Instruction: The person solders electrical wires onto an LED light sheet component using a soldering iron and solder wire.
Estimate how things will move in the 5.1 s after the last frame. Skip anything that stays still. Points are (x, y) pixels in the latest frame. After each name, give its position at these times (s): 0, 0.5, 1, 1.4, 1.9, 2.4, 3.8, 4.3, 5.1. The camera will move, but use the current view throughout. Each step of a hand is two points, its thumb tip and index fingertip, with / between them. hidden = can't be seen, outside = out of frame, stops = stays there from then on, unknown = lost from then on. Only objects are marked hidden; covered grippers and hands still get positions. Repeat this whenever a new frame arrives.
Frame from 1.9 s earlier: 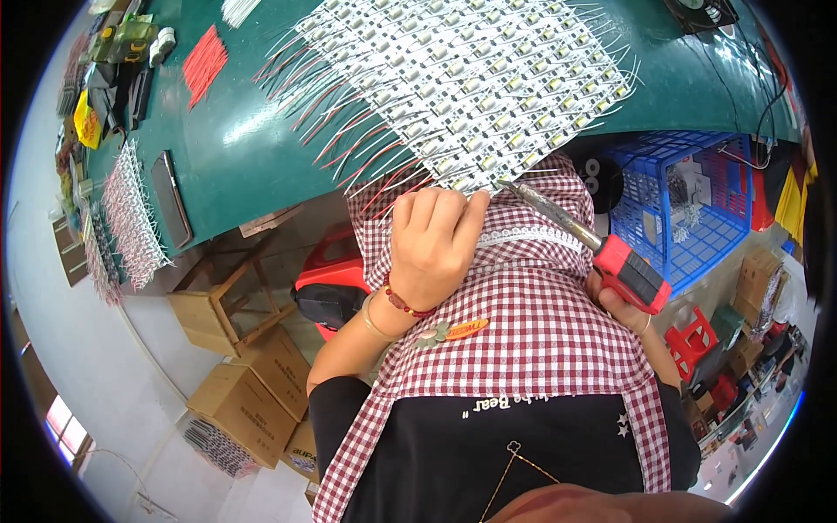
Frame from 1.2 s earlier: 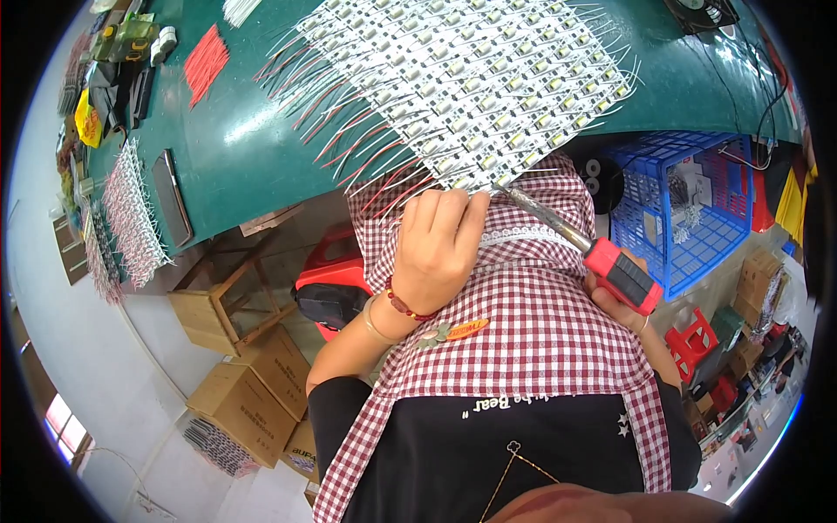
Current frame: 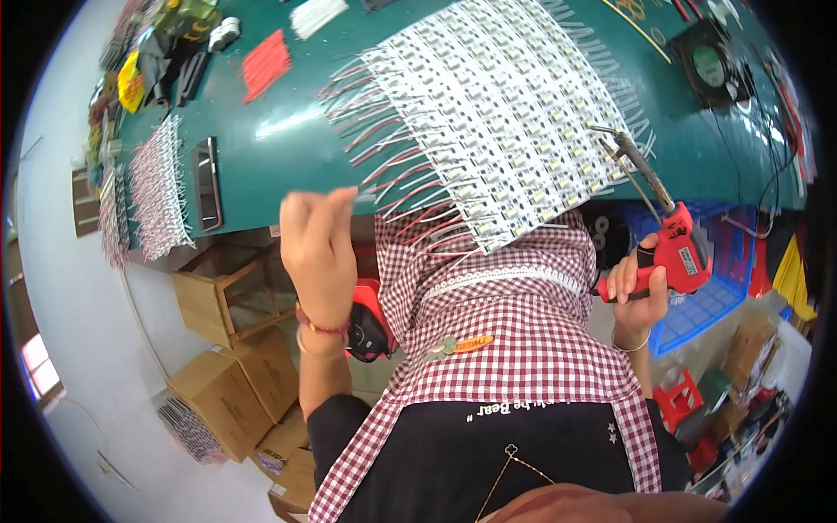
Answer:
red soldering gun: (676, 241) (686, 198) (679, 161) (669, 128) (668, 117) (672, 119) (641, 62) (509, 70) (508, 100)
small bunch of red wires: hidden hidden hidden hidden (264, 84) (213, 90) (290, 117) (468, 151) (471, 165)
left hand: (347, 203)/(350, 192) (330, 30)/(319, 32) (282, 89)/(268, 81) (276, 87)/(265, 83) (271, 88)/(266, 85) (214, 92)/(226, 79) (283, 121)/(300, 111) (459, 158)/(468, 145) (458, 178)/(462, 168)
right hand: (664, 269)/(643, 238) (679, 227)/(649, 194) unknown

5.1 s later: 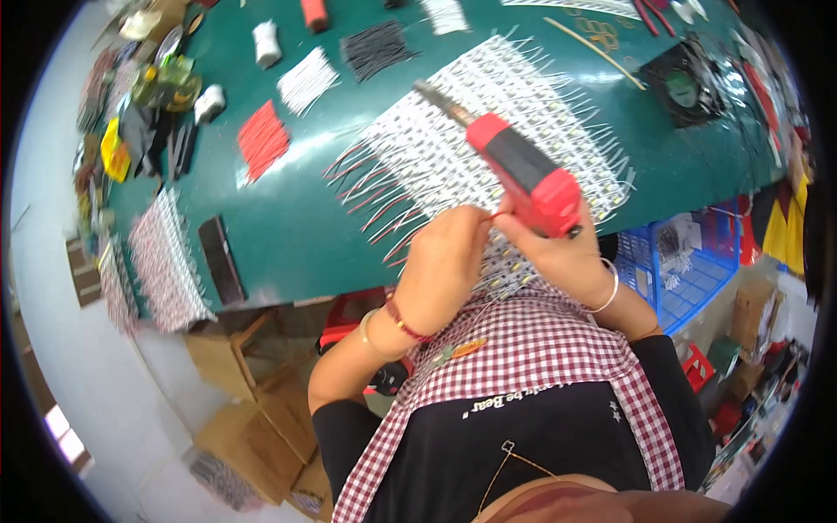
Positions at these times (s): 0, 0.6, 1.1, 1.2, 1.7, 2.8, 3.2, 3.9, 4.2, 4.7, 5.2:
red soldering gun: (513, 162) (467, 167) (461, 163) (453, 163) (446, 158) (574, 116) (521, 144) (528, 148) (523, 151) (526, 146) (539, 140)
small bunch of red wires: (489, 218) hidden hidden hidden hidden (396, 166) (391, 137) (397, 134) stops
left hand: (480, 229)/(482, 221) (464, 217)/(470, 211) (459, 215)/(459, 219) (456, 216)/(455, 217) (446, 212)/(455, 194) (386, 175)/(391, 165) (381, 151)/(383, 136) (385, 146)/(392, 129) (388, 144)/(392, 128) stops
right hand: (497, 220)/(509, 174) (483, 230)/(484, 173) (479, 227)/(479, 171) (478, 226)/(476, 169) (480, 226)/(471, 161) (557, 167)/(541, 138) (514, 188)/(520, 180) (514, 196)/(523, 168) (513, 197)/(519, 170) (514, 194)/(519, 173) (526, 189)/(529, 177)

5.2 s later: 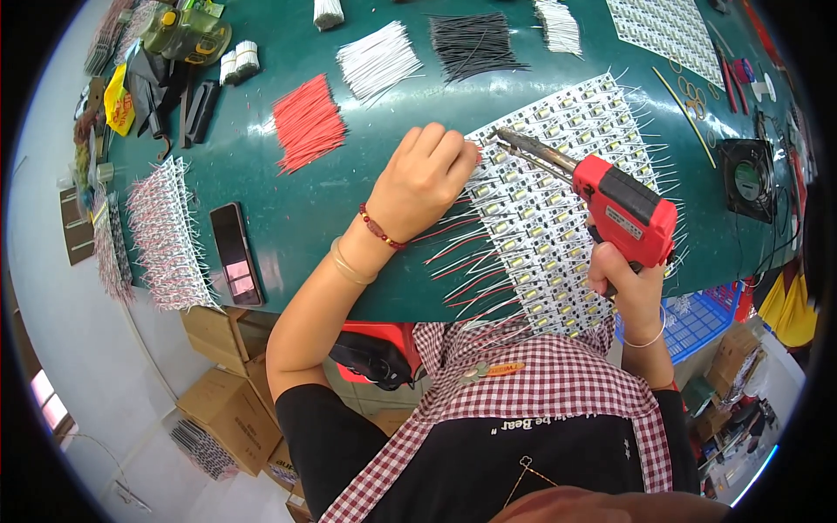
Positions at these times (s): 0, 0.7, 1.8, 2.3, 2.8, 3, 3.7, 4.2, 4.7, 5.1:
red soldering gun: (613, 203) (614, 223) (628, 233) (618, 250) (619, 254) (625, 257) (624, 273) (627, 279) (635, 289) (624, 293)
small bunch of red wires: (476, 156) (486, 174) (486, 173) (497, 190) (497, 189) (499, 188) (509, 208) (510, 207) (520, 223) (515, 222)
left hand: (464, 161)/(469, 148) (472, 182)/(475, 170) (471, 183)/(480, 165) (480, 203)/(490, 185) (483, 201)/(490, 184) (483, 200)/(490, 183) (495, 220)/(504, 203) (496, 221)/(504, 204) (500, 235)/(511, 216) (497, 237)/(510, 217)
right hand: (591, 249)/(594, 235) (592, 268)/(593, 246) (601, 280)/(604, 257) (593, 294)/(596, 269) (592, 300)/(595, 273) (602, 293)/(599, 267) (601, 310)/(597, 300) (600, 316)/(596, 318) (607, 325)/(603, 289) (599, 327)/(595, 301)

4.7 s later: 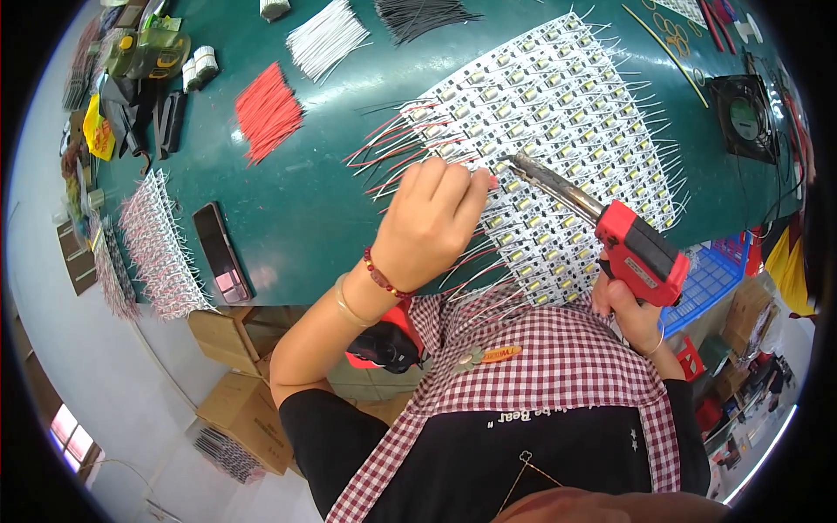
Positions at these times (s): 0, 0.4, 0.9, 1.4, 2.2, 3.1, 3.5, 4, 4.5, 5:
red soldering gun: (633, 245) (622, 250) (621, 254) (619, 254) (636, 262) (621, 273) (615, 273) (622, 277) (628, 283) (616, 282)
small bunch of red wires: (490, 182) (487, 182) (489, 180) (487, 182) (488, 185) (491, 194) (490, 195) (489, 195) (485, 196) (499, 207)
left hand: (470, 198)/(478, 175) (470, 201)/(480, 177) (474, 197)/(485, 173) (472, 198)/(475, 180) (471, 201)/(482, 181) (476, 213)/(489, 190) (474, 209)/(483, 192) (478, 210)/(478, 198) (464, 212)/(479, 191) (482, 225)/(491, 207)
right hand: (604, 288)/(597, 248) (597, 291)/(591, 261) (592, 293)/(589, 277) (592, 293)/(588, 289) (610, 302)/(602, 258) (588, 306)/(586, 280) (584, 308)/(580, 288) (588, 309)/(591, 274) (596, 317)/(595, 272) (584, 314)/(584, 303)

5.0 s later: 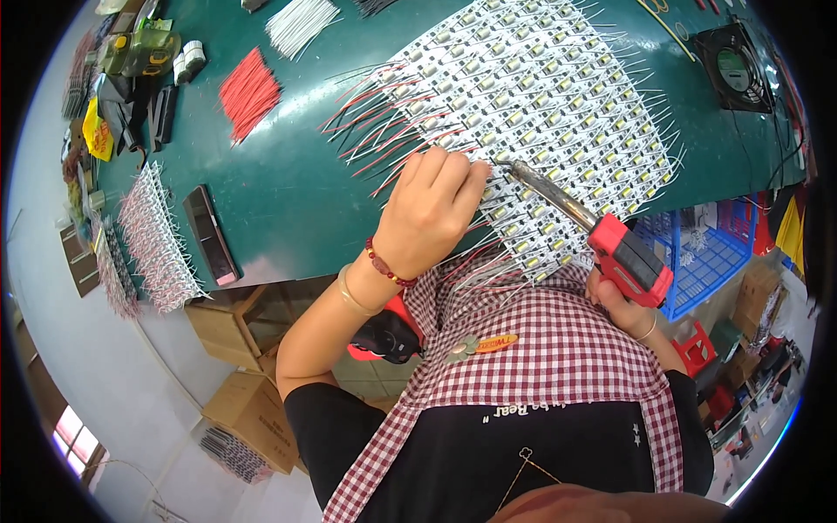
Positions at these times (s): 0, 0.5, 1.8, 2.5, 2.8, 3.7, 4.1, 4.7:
red soldering gun: (621, 254) (621, 258) (617, 270) (622, 265) (633, 266) (621, 270) (622, 273) (638, 268)
small bunch of red wires: (487, 170) (488, 173) (500, 189) (500, 186) (499, 185) (506, 197) stops
left hand: (470, 191)/(478, 170) (474, 190)/(479, 171) (480, 204)/(496, 184) (484, 200)/(495, 180) (482, 200)/(493, 180) (485, 213)/(502, 196) (484, 210)/(504, 194) (489, 210)/(492, 198)
right hand: (589, 290)/(588, 278) (588, 292)/(587, 273) (588, 304)/(589, 291) (591, 300)/(591, 287) (597, 298)/(593, 285) (593, 304)/(593, 292) (591, 306)/(594, 294) (605, 298)/(603, 296)

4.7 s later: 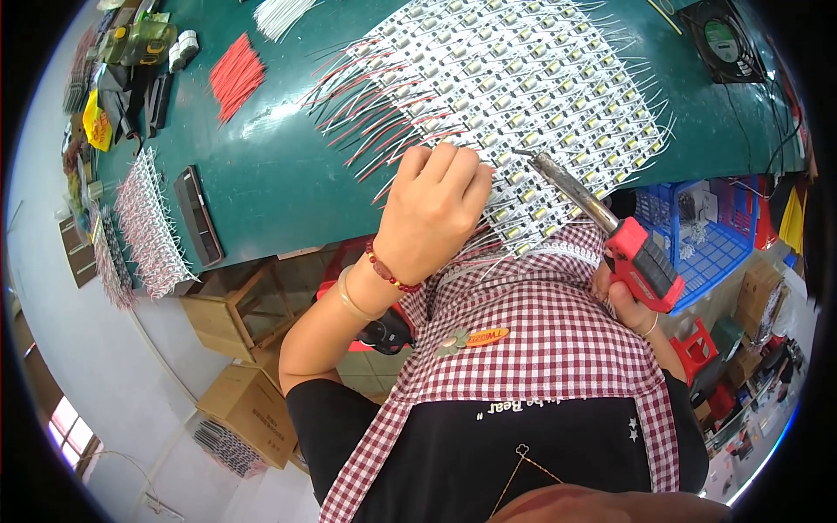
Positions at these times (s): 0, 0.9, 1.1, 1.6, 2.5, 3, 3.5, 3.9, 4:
red soldering gun: (637, 256) (624, 267) (618, 265) (629, 265) (620, 274) (627, 274) (634, 279) (622, 282) (622, 282)
small bunch of red wires: (492, 173) (500, 183) (498, 183) (499, 181) (505, 194) (504, 191) (493, 196) (506, 204) (506, 203)
left hand: (473, 187)/(476, 174) (473, 197)/(494, 182) (473, 197)/(494, 181) (477, 194)/(493, 179) (483, 212)/(504, 191) (485, 206)/(503, 190) (475, 218)/(493, 199) (484, 219)/(502, 203) (485, 218)/(503, 203)
right hand: (602, 288)/(601, 287) (593, 300)/(596, 292) (592, 297)/(596, 288) (596, 300)/(598, 295) (594, 301)/(600, 294) (598, 302)/(603, 297) (603, 308)/(605, 304) (597, 309)/(600, 304) (594, 309)/(599, 300)

